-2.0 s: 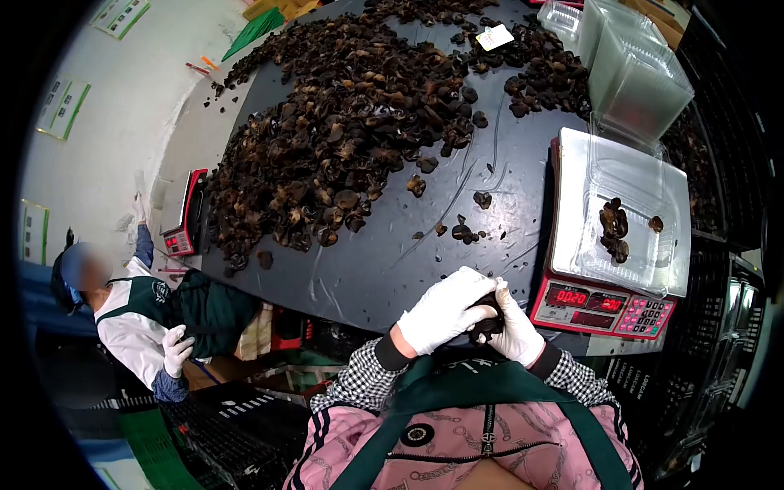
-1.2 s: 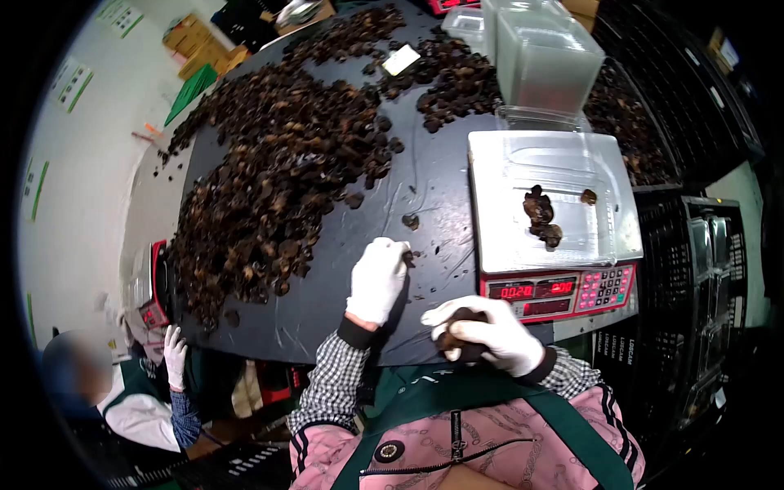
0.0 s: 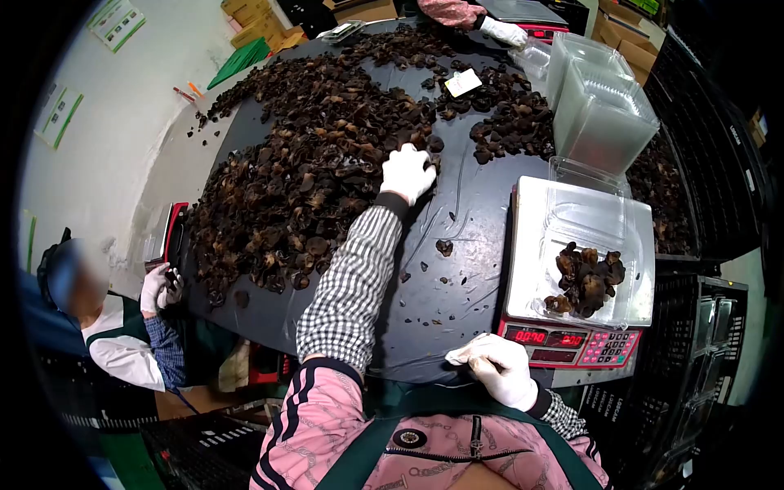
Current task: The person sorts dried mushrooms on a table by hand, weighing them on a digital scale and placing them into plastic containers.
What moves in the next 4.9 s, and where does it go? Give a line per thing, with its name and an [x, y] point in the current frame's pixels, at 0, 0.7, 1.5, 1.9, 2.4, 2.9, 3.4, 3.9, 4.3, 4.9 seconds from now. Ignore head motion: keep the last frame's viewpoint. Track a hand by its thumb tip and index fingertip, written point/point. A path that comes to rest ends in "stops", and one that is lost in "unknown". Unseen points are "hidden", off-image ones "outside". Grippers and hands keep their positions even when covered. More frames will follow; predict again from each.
handful of dark mushrooms: hidden hidden [454, 352] [448, 330] [454, 354] [450, 353] [445, 341] [450, 350] [442, 355] [444, 364]
left hand: [434, 170]/[424, 162] [422, 263]/[421, 248] [428, 206]/[423, 186] [439, 307]/[449, 279] [424, 269]/[431, 257] [405, 239]/[405, 227] [436, 308]/[444, 291] [347, 207]/[354, 199] [390, 228]/[388, 219] [365, 268]/[365, 268]
right hand: [473, 360]/[460, 357] [443, 351]/[431, 355] [445, 330]/[426, 326] [474, 301]/[436, 302] [451, 338]/[435, 305] [448, 330]/[435, 323] [453, 313]/[437, 311] [453, 335]/[430, 330] [454, 330]/[431, 333] [437, 351]/[433, 346]

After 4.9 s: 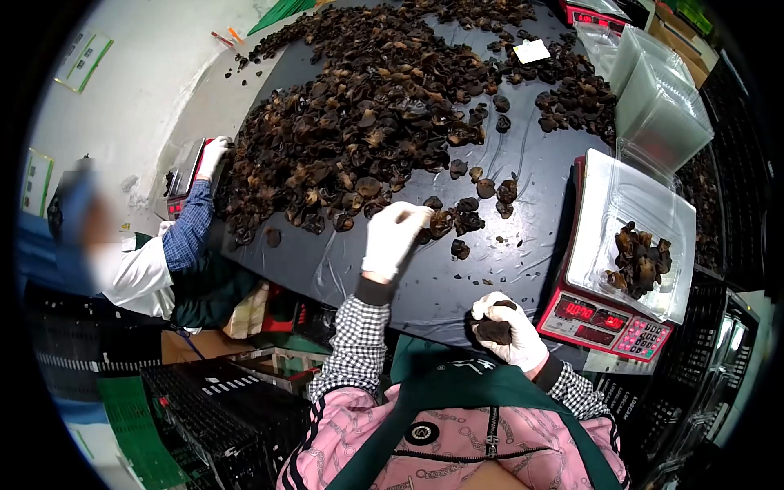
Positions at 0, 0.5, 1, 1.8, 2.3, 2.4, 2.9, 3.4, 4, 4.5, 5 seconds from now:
handful of dark mushrooms: [494, 327] [499, 333] [687, 282] [650, 261] hidden hidden hidden hidden hidden hidden hidden
left hand: [424, 213]/[423, 214] [434, 208]/[436, 178] [628, 253]/[647, 238] [461, 218]/[465, 204] [357, 310]/[358, 302] [352, 316]/[348, 307] [434, 254]/[440, 238] [483, 287]/[490, 273] [481, 247]/[491, 237] [477, 193]/[488, 180] [498, 202]/[518, 184]
right hand: [490, 312]/[486, 306] [494, 316]/[486, 314] [677, 277]/[700, 244] [645, 275]/[664, 230] [538, 335]/[537, 302] [505, 328]/[498, 301] [495, 289]/[468, 288] [511, 277]/[477, 281] [506, 296]/[489, 259] [508, 290]/[490, 289] [497, 302]/[478, 304]

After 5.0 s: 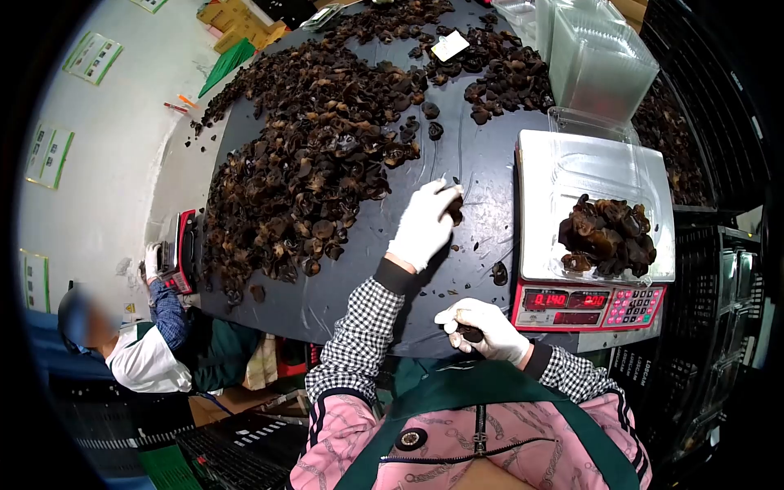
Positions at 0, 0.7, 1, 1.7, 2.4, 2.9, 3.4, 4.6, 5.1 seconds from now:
clear plastic clamshell container: [600, 214] [600, 214] [600, 214] [600, 214] [600, 214] [600, 214] [600, 214] [616, 239] [605, 233]
handful of dark mushrooms: [469, 332] [487, 354] [500, 357] [640, 224] hidden hidden hidden hidden hidden
left hand: [442, 212]/[456, 190] [477, 221]/[480, 209] [500, 277]/[505, 265] [558, 230]/[565, 208] [489, 245]/[489, 235] [497, 271]/[495, 258] [588, 265]/[607, 240] [566, 278]/[599, 264] [555, 264]/[549, 219]
right hand: [459, 312]/[441, 318] [475, 335]/[458, 339] [491, 342]/[473, 342] [630, 206]/[631, 183] [664, 232]/[661, 209] [660, 261]/[664, 238] [640, 275]/[646, 268] [657, 276]/[661, 255] [646, 279]/[644, 279]

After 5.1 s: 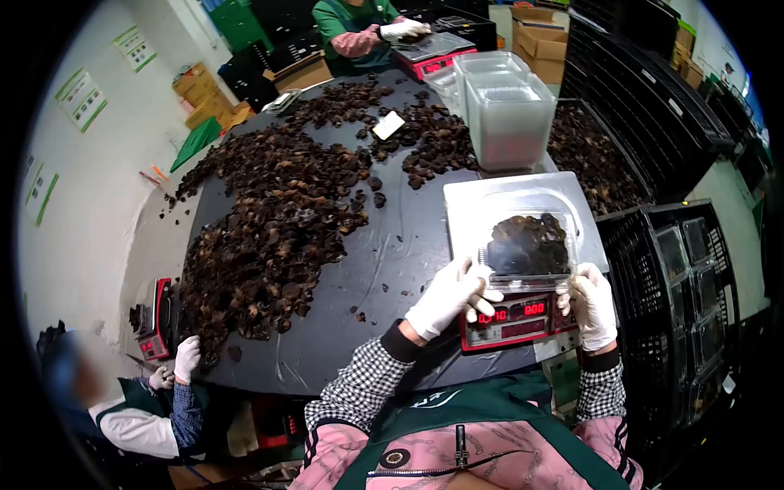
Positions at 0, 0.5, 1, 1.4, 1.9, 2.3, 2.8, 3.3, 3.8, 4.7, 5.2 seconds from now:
clear plastic clamshell container: [528, 249] [537, 253] [710, 313] [691, 290] hidden hidden hidden hidden hidden hidden hidden
small paper label: [388, 125] [388, 125] [388, 125] [388, 125] [388, 125] [388, 125] [388, 128] [386, 104] [456, 126] [405, 239] [301, 355]
left hand: [481, 279]/[474, 249] [497, 302]/[481, 257] [511, 297]/[510, 264] [437, 303]/[443, 281] [322, 238]/[316, 224] [361, 252]/[347, 234] [370, 267]/[357, 245] [370, 267]/[357, 246] [369, 263]/[358, 248] [399, 254]/[390, 232] [293, 359]/[291, 342]
right hand: [574, 273]/[574, 275] [583, 293]/[570, 281] [730, 328]/[723, 317] [704, 312]/[688, 334] [622, 256]/[617, 242] [479, 160]/[470, 151] [391, 115]/[403, 112] [406, 92]/[402, 86] [482, 120]/[478, 114] [434, 215]/[427, 209] [525, 100]/[515, 96]

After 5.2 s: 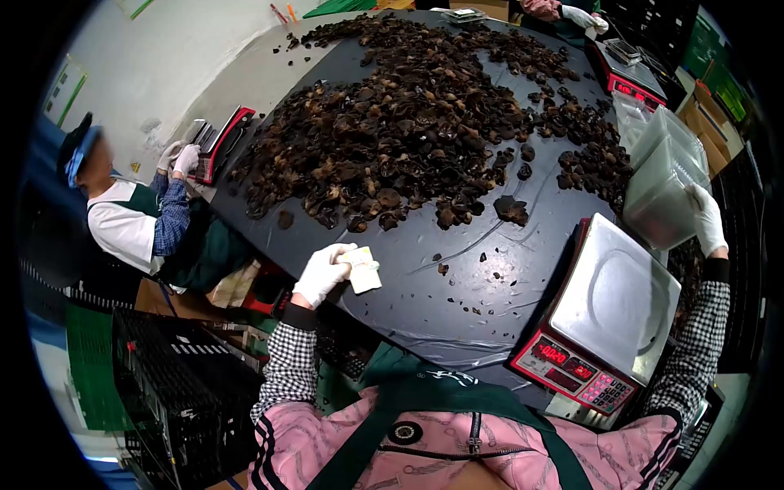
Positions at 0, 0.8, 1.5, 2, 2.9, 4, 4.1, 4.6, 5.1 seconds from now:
clear plastic clamshell container: hidden [650, 276] [622, 299] stops
large dark mushroom clump: [511, 211] [521, 216] [487, 297] [317, 333] hidden hidden hidden hidden hidden
left hand: [349, 268]/[357, 248] [511, 217]/[526, 200] [476, 292]/[498, 280] [322, 343]/[317, 322] [490, 276]/[500, 242] [510, 229]/[517, 215] [506, 236]/[511, 221] [527, 242]/[545, 228] [525, 257]/[541, 246]
right hand: [691, 196]/[687, 186] [651, 308]/[654, 291] [573, 362]/[594, 341] [472, 336]/[473, 321] [471, 338]/[468, 329] [479, 344]/[471, 338] [476, 343]/[465, 338] [482, 342]/[467, 337] [506, 323]/[473, 321]

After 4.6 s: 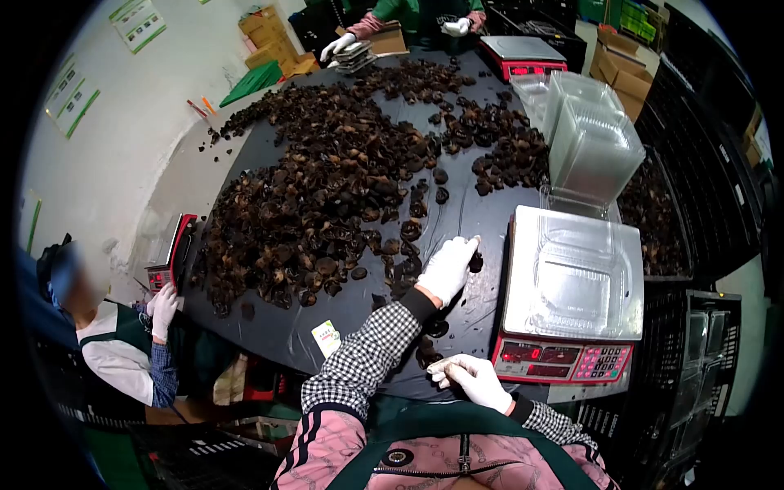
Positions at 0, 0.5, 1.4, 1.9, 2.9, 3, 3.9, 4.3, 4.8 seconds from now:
handful of dark mushrooms: hidden hidden hidden [457, 376] [461, 378] [455, 378] [476, 376] [615, 310] [586, 299]
left hand: [462, 260]/[475, 240] [460, 276]/[472, 260] [365, 248]/[373, 232] [363, 261]/[370, 252] [369, 270]/[369, 258] [400, 310]/[404, 296] [416, 239]/[419, 217] [494, 246]/[503, 228] [497, 302]/[505, 282]
right hand: [448, 367]/[433, 367] [463, 343]/[433, 351] [453, 346]/[434, 349] [452, 368]/[427, 334] [451, 361]/[439, 340] [440, 364]/[435, 327] [465, 365]/[464, 362] [617, 286]/[618, 275] [633, 286]/[632, 265]

